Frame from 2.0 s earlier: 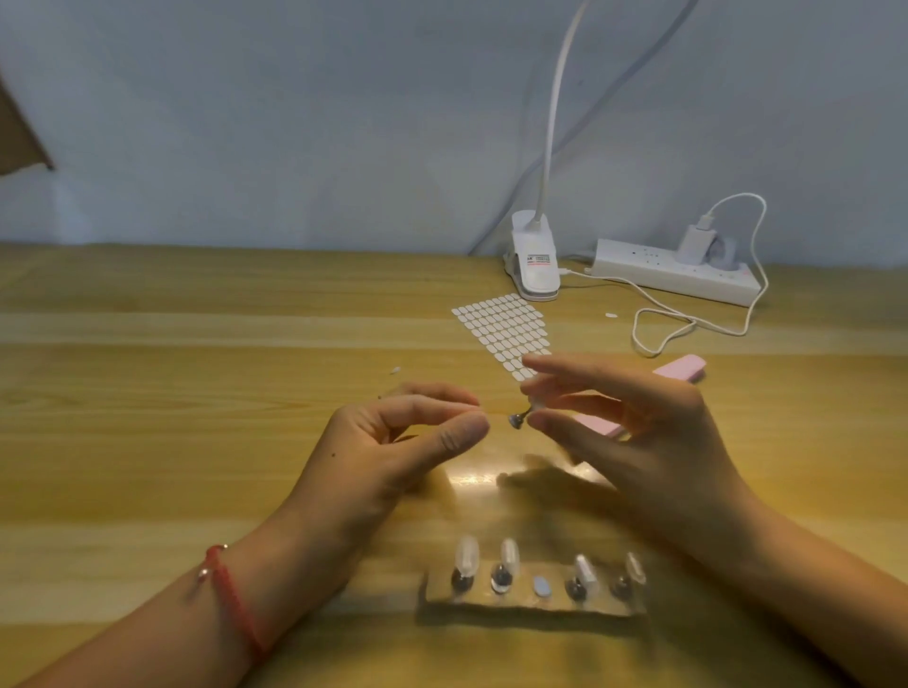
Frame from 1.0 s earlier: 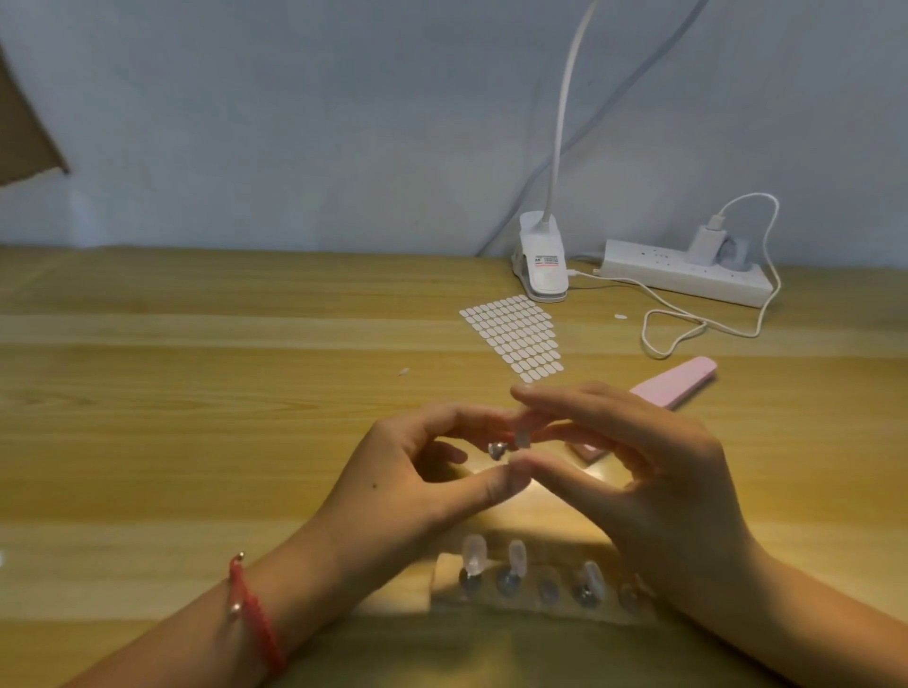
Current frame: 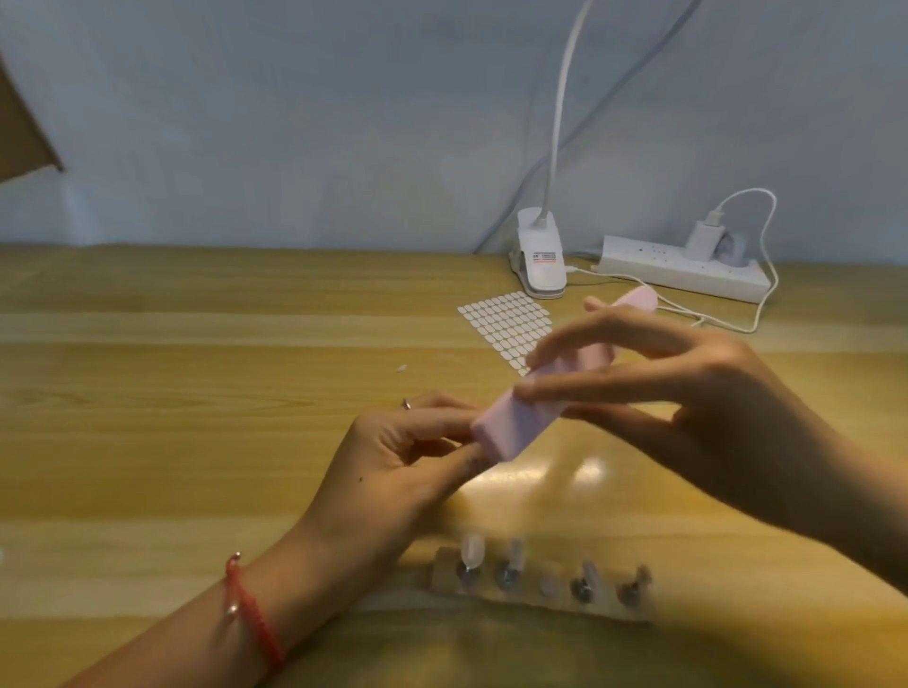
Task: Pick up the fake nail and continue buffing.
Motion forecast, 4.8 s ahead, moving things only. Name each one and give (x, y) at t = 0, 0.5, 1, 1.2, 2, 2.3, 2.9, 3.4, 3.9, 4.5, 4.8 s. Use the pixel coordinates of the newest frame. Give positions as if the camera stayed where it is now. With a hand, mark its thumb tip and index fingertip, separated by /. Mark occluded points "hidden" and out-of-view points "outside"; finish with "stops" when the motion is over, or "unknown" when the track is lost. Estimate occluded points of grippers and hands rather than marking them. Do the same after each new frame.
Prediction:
pink nail buffer block: (567, 373) (561, 381) (577, 373) (633, 411) (650, 403) stops
fake nail on metal holder: (494, 410) (499, 418) (504, 425) (506, 422) (561, 573) (554, 574) stops
fake nail on metal holder: (585, 584) (585, 584) (585, 584) (585, 584) (585, 584) (585, 584) (553, 437) (496, 420) (505, 412) hidden hidden
left hand: (515, 453)/(532, 421) (507, 443)/(525, 418) (519, 448)/(525, 424) (504, 448)/(521, 419) (475, 414)/(482, 375) (471, 419)/(476, 375) (545, 505)/(524, 415) (532, 444)/(498, 427) (500, 439)/(502, 424) (528, 463)/(530, 453) (540, 480)/(534, 489)
right hand: (562, 410)/(513, 382) (550, 424)/(505, 393) (580, 394)/(534, 363) (618, 440)/(572, 406) (600, 642)/(533, 449) (561, 643)/(510, 461) (538, 461)/(541, 338) (592, 451)/(559, 342) (533, 432)/(490, 383) (528, 479)/(510, 455) (541, 521)/(535, 496)

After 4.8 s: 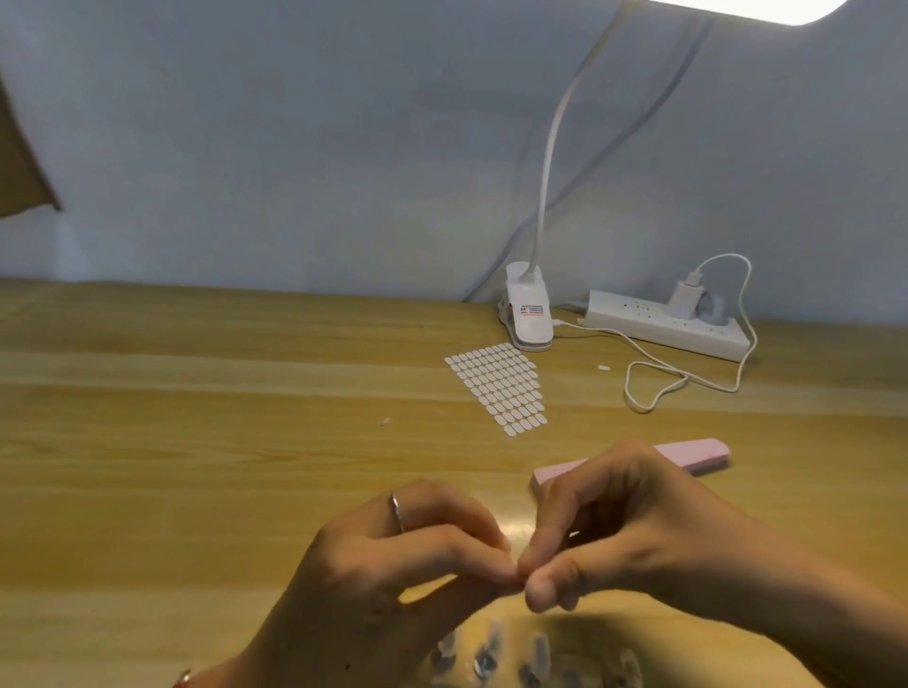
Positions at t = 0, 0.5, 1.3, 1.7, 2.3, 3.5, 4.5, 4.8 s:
pink nail buffer block: (634, 464) (634, 464) (634, 464) (634, 464) (623, 470) (490, 535) (485, 509) (522, 469)
left hand: (520, 561)/(514, 568) (499, 516)/(515, 491) (526, 550)/(526, 545) (509, 540)/(517, 509) (470, 509)/(481, 465) (487, 538)/(506, 495) (491, 524)/(502, 487) (486, 526)/(500, 486)
right hand: (519, 610)/(514, 580) (486, 507)/(488, 508) (495, 584)/(458, 559) (491, 561)/(448, 553) (616, 497)/(570, 473) (516, 525)/(467, 486) (505, 524)/(454, 487) (522, 503)/(474, 463)

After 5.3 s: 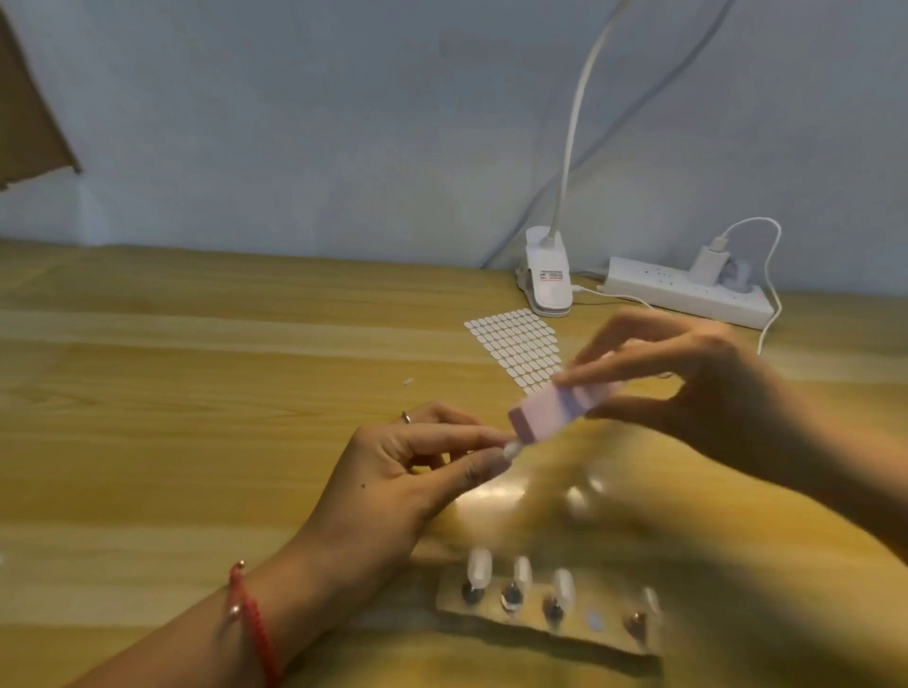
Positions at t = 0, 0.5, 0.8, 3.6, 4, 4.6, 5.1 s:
pink nail buffer block: (582, 392) (589, 330) (528, 374) hidden hidden hidden (513, 381)
left hand: (514, 470)/(527, 443) (490, 445)/(517, 427) (489, 449)/(506, 418) unknown
right hand: (580, 420)/(544, 381) (572, 392)/(537, 376) (523, 412)/(493, 409) unknown

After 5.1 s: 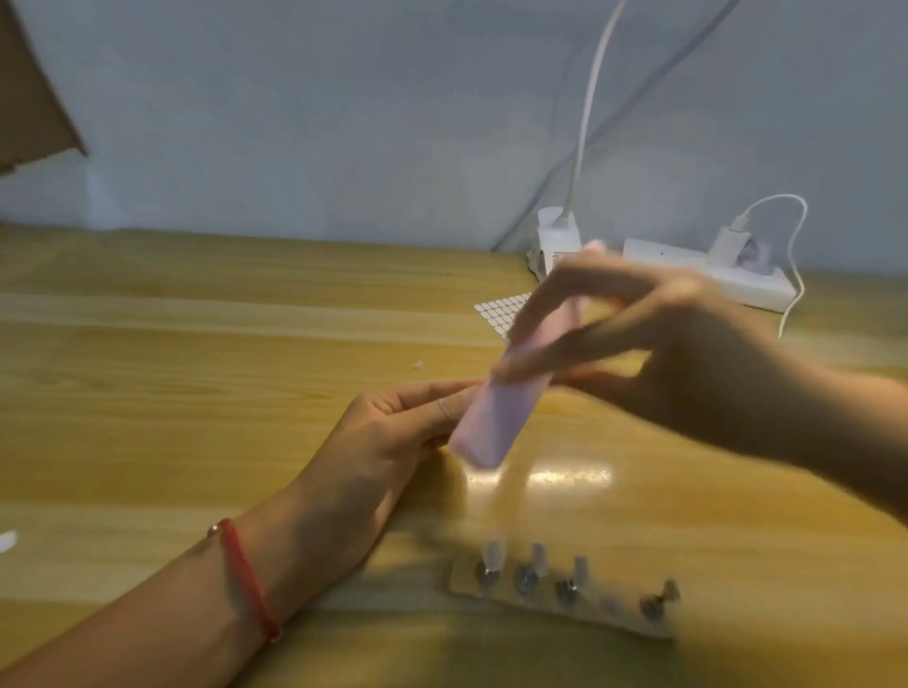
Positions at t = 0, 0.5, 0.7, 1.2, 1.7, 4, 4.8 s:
pink nail buffer block: (529, 360) (593, 317) (595, 339) (566, 372) (546, 365) (565, 329) (617, 317)
fake nail on metal holder: hidden (498, 386) (492, 380) hidden hidden hidden (513, 408)
left hand: (494, 414)/(510, 392) (484, 401)/(509, 387) (489, 395)/(505, 367) (509, 434)/(528, 415) (493, 415)/(520, 409) (504, 412)/(531, 402) (509, 420)/(531, 397)
right hand: (532, 381)/(497, 368) (597, 337)/(563, 289) (600, 364)/(564, 309) (571, 396)/(522, 358) (550, 392)/(508, 343) (583, 426)/(550, 419) (621, 333)/(598, 290)

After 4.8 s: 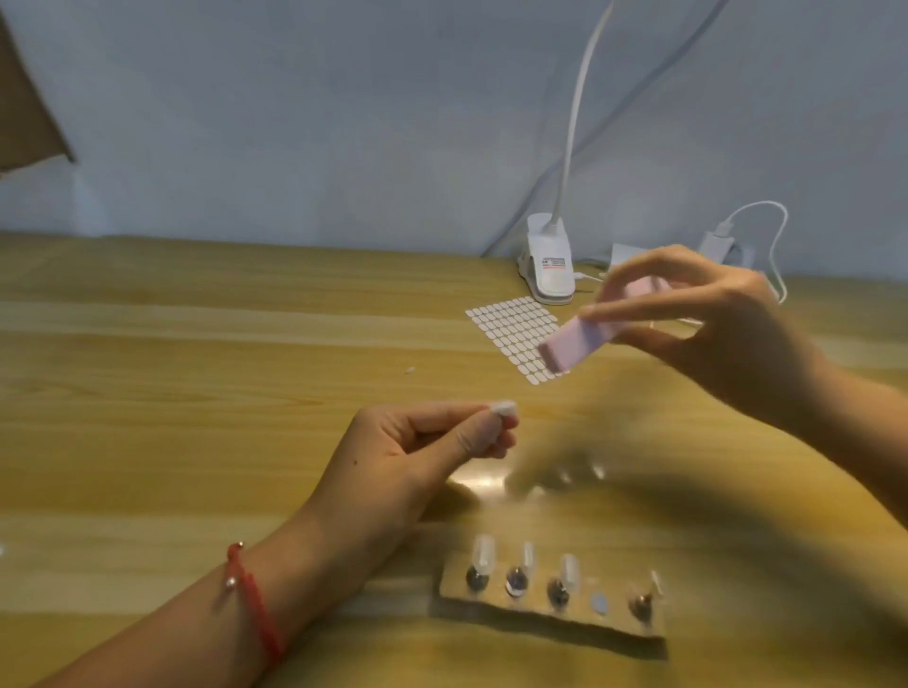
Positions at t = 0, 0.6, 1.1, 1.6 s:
pink nail buffer block: (603, 322) (535, 399) (515, 379) (572, 354)
fake nail on metal holder: (501, 411) hidden hidden (493, 386)
right hand: (607, 338)/(584, 296) (539, 426)/(504, 415) (521, 400)/(477, 393) (573, 372)/(543, 342)

